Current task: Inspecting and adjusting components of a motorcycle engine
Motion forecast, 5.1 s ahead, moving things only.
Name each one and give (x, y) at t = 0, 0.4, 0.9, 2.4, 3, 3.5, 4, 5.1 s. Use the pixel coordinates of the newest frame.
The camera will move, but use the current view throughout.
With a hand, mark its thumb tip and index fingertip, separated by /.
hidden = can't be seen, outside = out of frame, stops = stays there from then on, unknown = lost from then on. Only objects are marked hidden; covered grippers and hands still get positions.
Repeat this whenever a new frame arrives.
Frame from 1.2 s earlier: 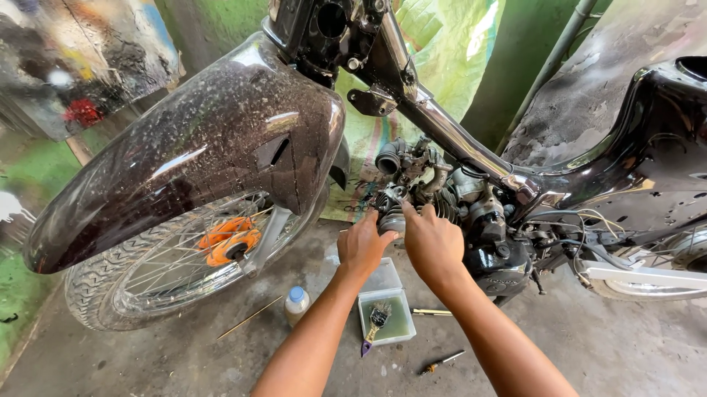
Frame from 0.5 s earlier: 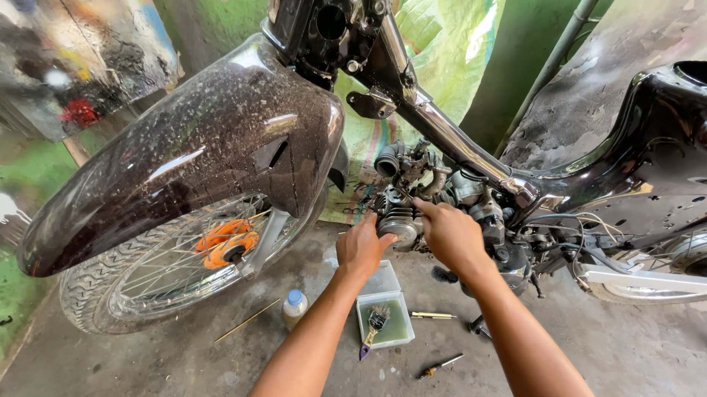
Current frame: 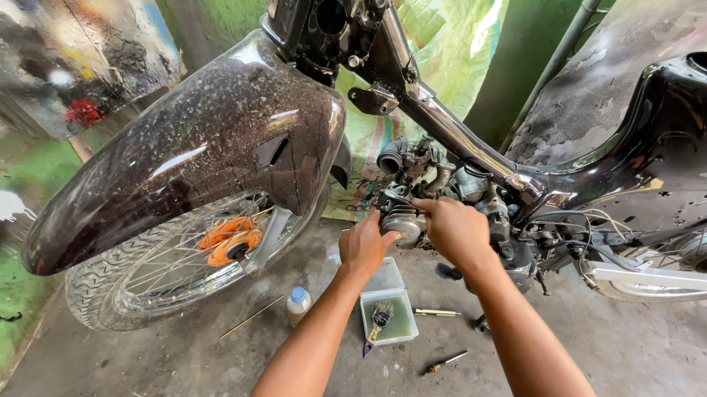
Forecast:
thin metal hand tool with dark red end: (404, 198) (405, 197) (412, 204) (418, 196) (416, 194) (416, 194) (417, 196) (415, 313)
right hand: (432, 215)/(416, 208) (431, 214)/(419, 206) (439, 216)/(427, 210) (435, 226)/(427, 206) (436, 215)/(429, 211) (435, 215)/(427, 210) (440, 225)/(430, 209) (434, 325)/(427, 316)

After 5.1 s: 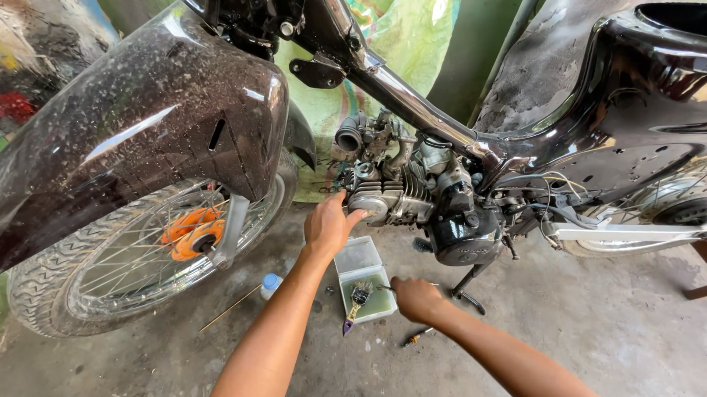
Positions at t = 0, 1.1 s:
thin metal hand tool with dark red end: (388, 288) (386, 302)

